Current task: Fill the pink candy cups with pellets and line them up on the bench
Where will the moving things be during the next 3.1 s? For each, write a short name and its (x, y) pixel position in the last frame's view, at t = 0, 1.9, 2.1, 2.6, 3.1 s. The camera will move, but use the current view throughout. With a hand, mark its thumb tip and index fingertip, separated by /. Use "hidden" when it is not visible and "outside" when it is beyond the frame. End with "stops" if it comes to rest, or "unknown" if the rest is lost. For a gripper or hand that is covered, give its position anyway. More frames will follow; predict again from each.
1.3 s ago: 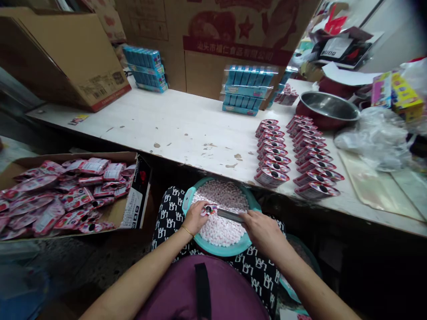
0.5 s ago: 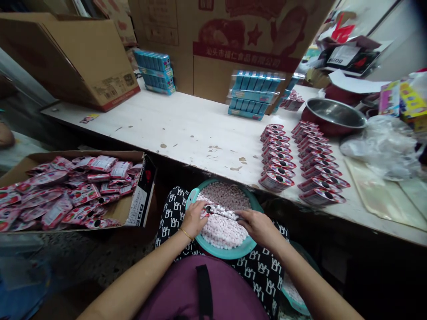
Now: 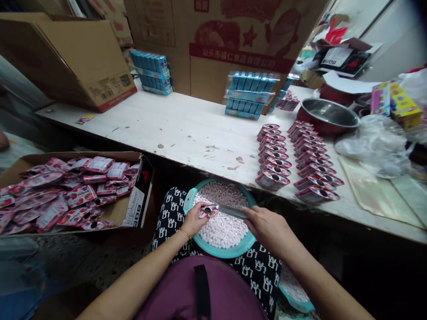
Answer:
metal scoop: (233, 212) (264, 166) (260, 165) (258, 167) (265, 159)
pink candy cup: (209, 211) (272, 179) (274, 175) (276, 168) (283, 161)
row of pink candy cups: (273, 156) (273, 156) (273, 156) (273, 147) (280, 143)
right hand: (249, 219)/(245, 215) (277, 178)/(273, 170) (271, 178)/(271, 166) (266, 176)/(268, 164) (271, 172)/(275, 155)

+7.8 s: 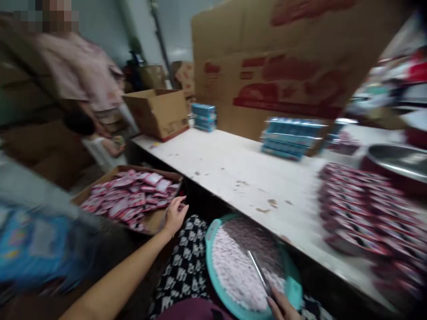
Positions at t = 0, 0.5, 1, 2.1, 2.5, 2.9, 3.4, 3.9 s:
metal scoop: hidden hidden (250, 271) (243, 253) (237, 262) (239, 255) (245, 258) (254, 265)
pink candy cup: hidden hidden (152, 197) (231, 249) (216, 235) (214, 234) (227, 247) (228, 251)
left hand: (186, 207)/(186, 199) (166, 207)/(169, 193) (151, 200)/(155, 196) (225, 253)/(233, 243) (216, 241)/(216, 230) (213, 239)/(215, 229) (222, 252)/(231, 243) (219, 252)/(231, 245)

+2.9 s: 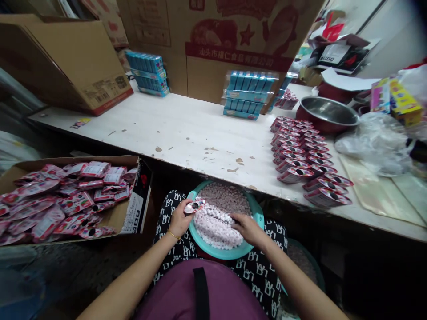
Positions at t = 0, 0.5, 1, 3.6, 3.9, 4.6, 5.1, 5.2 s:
metal scoop: (222, 216) (228, 217) (236, 220) (224, 223) (228, 213) (236, 210) (237, 210) (241, 206)
pink candy cup: (194, 207) (209, 213) (211, 217) (299, 181) stops
pink candy cup: hidden hidden hidden hidden (141, 193) (207, 221) (223, 246) (213, 218)
left hand: (195, 212)/(195, 202) (206, 219)/(212, 209) (203, 221)/(213, 211) unknown
right hand: (233, 225)/(227, 218) (243, 225)/(236, 219) (252, 229)/(244, 221) (223, 228)/(219, 220) (235, 223)/(231, 216) (249, 223)/(242, 215) (251, 221)/(244, 214) (253, 220)/(246, 213)

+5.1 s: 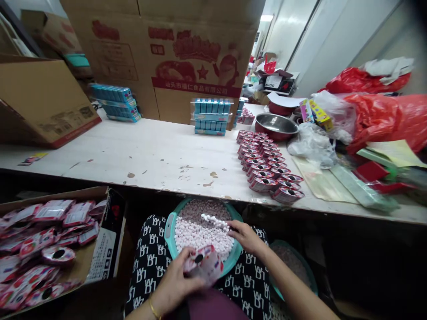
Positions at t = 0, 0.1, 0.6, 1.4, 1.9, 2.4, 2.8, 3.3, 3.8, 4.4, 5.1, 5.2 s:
metal scoop: (217, 222) (220, 218) (208, 230) (205, 230) (204, 231) (210, 243) (210, 232) (216, 225) (219, 225) (243, 211) (269, 184) (256, 182)
pink candy cup: (204, 264) (193, 236) (196, 233) (172, 225) (189, 233) (176, 230) (184, 232) (189, 233) (182, 227) (201, 217) (264, 189) (263, 190)
left hand: (204, 274)/(200, 250) (197, 249)/(193, 235) (197, 240)/(200, 228) (177, 231)/(173, 222) (189, 239)/(192, 227) (174, 236)/(175, 225) (182, 240)/(184, 228) (181, 239)/(188, 228) (173, 232)/(182, 223) (203, 223)/(199, 210) (262, 199)/(254, 182) (254, 194)/(246, 178)
right hand: (230, 231)/(224, 225) (232, 229)/(225, 223) (222, 229)/(219, 229) (216, 239)/(211, 232) (217, 232)/(215, 235) (217, 244)/(212, 240) (223, 238)/(215, 230) (230, 232)/(224, 223) (230, 234)/(226, 227) (246, 221)/(244, 220) (277, 194)/(272, 184) (268, 192)/(263, 179)

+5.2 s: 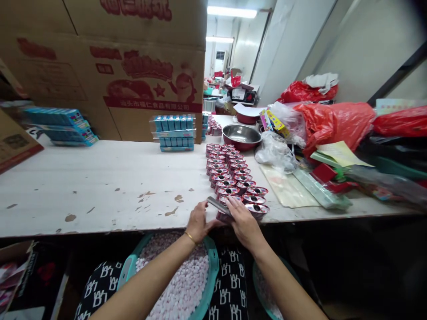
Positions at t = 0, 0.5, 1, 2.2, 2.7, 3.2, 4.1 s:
metal scoop: (219, 206) (214, 184) (209, 172) (173, 167) (178, 222) (183, 278) (160, 282)
pink candy cup: hidden hidden hidden hidden hidden outside (164, 276)
left hand: (219, 220)/(210, 202) (162, 204)/(155, 197) (163, 205)/(156, 196) (162, 207)/(159, 200) outside outside (157, 288)/(161, 268)
right hand: (231, 217)/(226, 202) (224, 196)/(220, 185) (216, 180)/(215, 173) (178, 178)/(178, 173) (145, 286)/(138, 267) (191, 280)/(184, 276) (173, 282)/(173, 283)

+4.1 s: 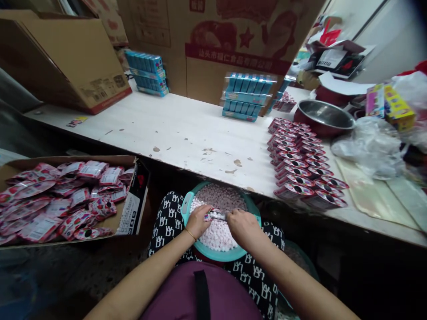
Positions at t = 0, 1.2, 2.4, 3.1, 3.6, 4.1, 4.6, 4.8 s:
metal scoop: (220, 215) (218, 214) hidden (214, 225) (223, 214) (230, 216) (217, 222) (218, 214)
pink candy cup: (210, 215) (204, 214) hidden (249, 157) stops
pink candy cup: hidden hidden (109, 179) (149, 199) (203, 211) (203, 213) (188, 205) (195, 208)
left hand: (210, 220)/(214, 208) (205, 218)/(209, 206) (114, 182)/(101, 183) (147, 208)/(142, 198) (199, 216)/(205, 205) (198, 218)/(203, 206) (189, 210)/(188, 200) (193, 213)/(194, 202)

